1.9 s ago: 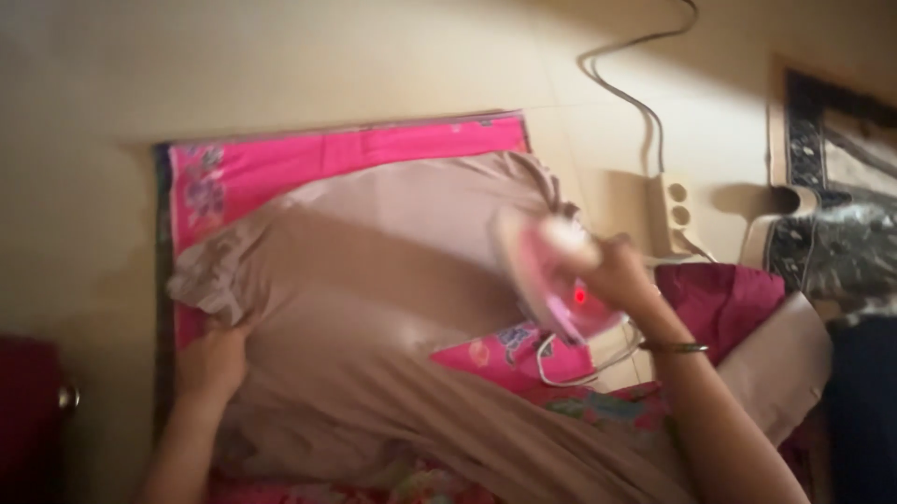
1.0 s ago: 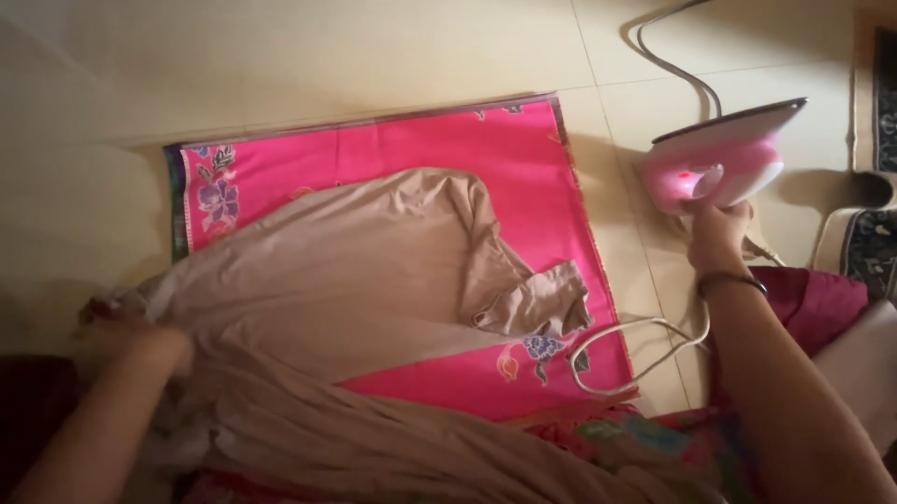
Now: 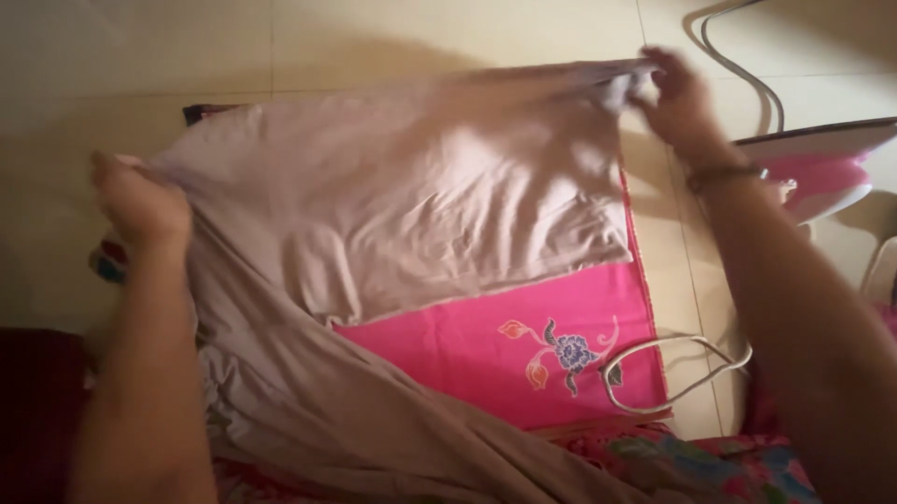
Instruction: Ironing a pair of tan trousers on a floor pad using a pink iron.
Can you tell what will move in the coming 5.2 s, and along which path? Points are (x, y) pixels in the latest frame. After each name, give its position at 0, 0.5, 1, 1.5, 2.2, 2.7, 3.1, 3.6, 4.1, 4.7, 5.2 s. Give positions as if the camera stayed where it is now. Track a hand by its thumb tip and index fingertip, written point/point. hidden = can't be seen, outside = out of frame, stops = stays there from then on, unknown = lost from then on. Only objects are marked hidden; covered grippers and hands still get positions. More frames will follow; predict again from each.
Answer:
pink and white iron: (813, 168) (813, 168) (813, 168) (813, 168) (813, 168) (813, 168) (813, 168) (777, 170) (576, 238) (309, 329) (289, 385)
tan trousers: (350, 252) (366, 255) (360, 292) (354, 329) (361, 299) (364, 291) (358, 304) (347, 310) (322, 318) (289, 371) (257, 337)
left hand: (157, 169)/(123, 154) (325, 339)/(314, 268) (239, 366)/(243, 306) (190, 411)/(190, 344) (151, 170)/(145, 166) (197, 194)/(162, 158) (241, 412)/(237, 385) (253, 408)/(245, 393) (248, 400)/(241, 399) (233, 418)/(182, 405) (200, 424)/(188, 409)
right hand: (633, 84)/(650, 53) (620, 245)/(614, 220) (655, 266)/(628, 257) (628, 363)/(591, 348) (594, 116)/(614, 118) (587, 182)/(596, 155) (709, 333)/(680, 285) (800, 227)/(777, 178) unknown

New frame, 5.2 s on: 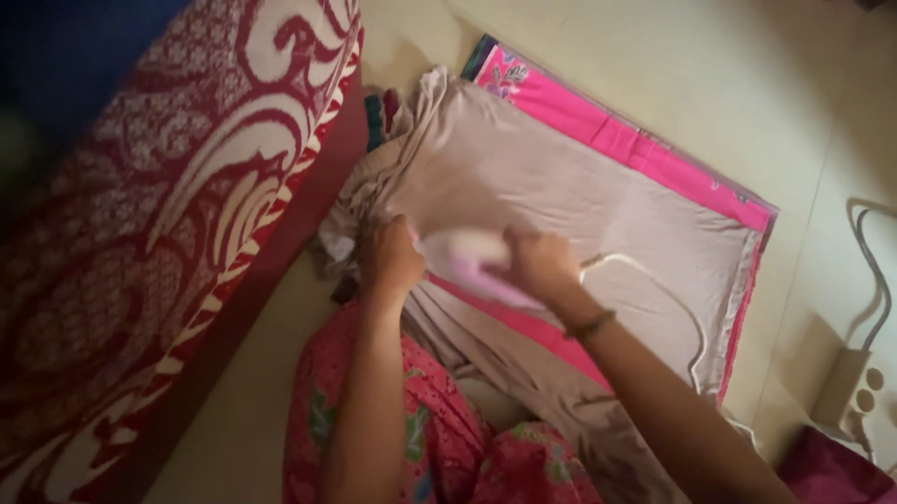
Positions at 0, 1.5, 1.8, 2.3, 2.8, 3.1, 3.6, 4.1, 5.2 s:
pink and white iron: (484, 269) (559, 143) (575, 217) (612, 258) (581, 276) (593, 242) (619, 200) (614, 173) (598, 289)
tan trousers: (498, 221) (527, 245) (514, 258) (511, 257) (510, 257) (509, 259) (525, 256) (530, 259) (521, 264)
left hand: (411, 252)/(412, 236) (477, 293)/(471, 288) (467, 273)/(464, 270) (443, 264)/(436, 261) (444, 267)/(436, 258) (442, 267)/(435, 260) (485, 282)/(484, 276) (484, 287)/(481, 285) (462, 279)/(456, 279)
right hand: (487, 260)/(515, 235) (547, 133)/(581, 111) (568, 213)/(596, 188) (599, 252)/(634, 245) (582, 264)/(612, 250) (585, 238)/(618, 225) (608, 192)/(644, 179) (603, 161)/(635, 140) (595, 293)/(623, 271)

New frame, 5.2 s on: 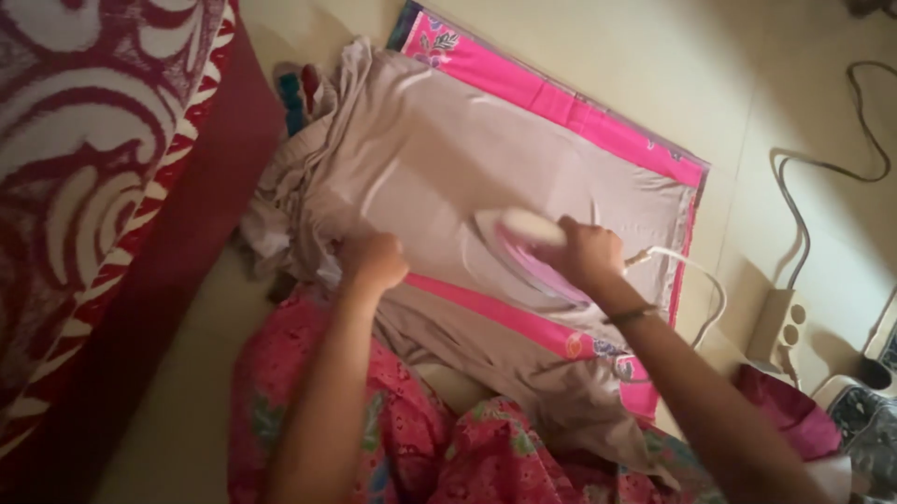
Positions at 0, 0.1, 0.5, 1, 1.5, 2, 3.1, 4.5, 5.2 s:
pink and white iron: (533, 255) (518, 257) (502, 270) (543, 288) (698, 267) (651, 292) (677, 338) (672, 293) (715, 320)
tan trousers: (455, 238) (447, 237) (447, 222) (451, 234) (462, 238) stops
left hand: (395, 260)/(390, 260) (388, 256)/(383, 253) (374, 237)/(364, 238) (372, 230)/(357, 236) (372, 239)/(346, 235) (363, 239)/(343, 246) (363, 245)/(343, 252) (366, 247)/(345, 255) (370, 249)/(358, 257)
right hand: (528, 259)/(553, 235) (521, 261)/(545, 235) (507, 277)/(525, 247) (552, 295)/(570, 265) (697, 265)/(727, 256) (651, 303)/(674, 279) (678, 352)/(702, 328) (667, 284)/(703, 273) (704, 319)/(738, 311)

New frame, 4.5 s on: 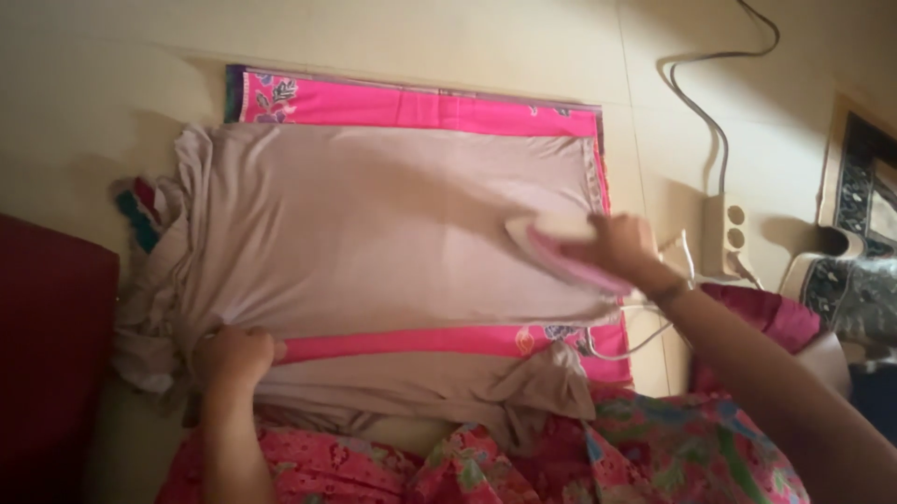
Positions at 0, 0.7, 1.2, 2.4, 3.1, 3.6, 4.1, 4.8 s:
pink and white iron: (572, 252) (621, 262) (464, 228) (522, 173) (547, 243) (559, 205) (598, 183) (546, 186)
right hand: (561, 247)/(594, 221) (607, 267)/(640, 244) (475, 239)/(488, 203) (499, 159)/(542, 160) (531, 230)/(572, 215) (550, 193)/(591, 181) (598, 167)/(617, 174) (553, 155)/(577, 130)

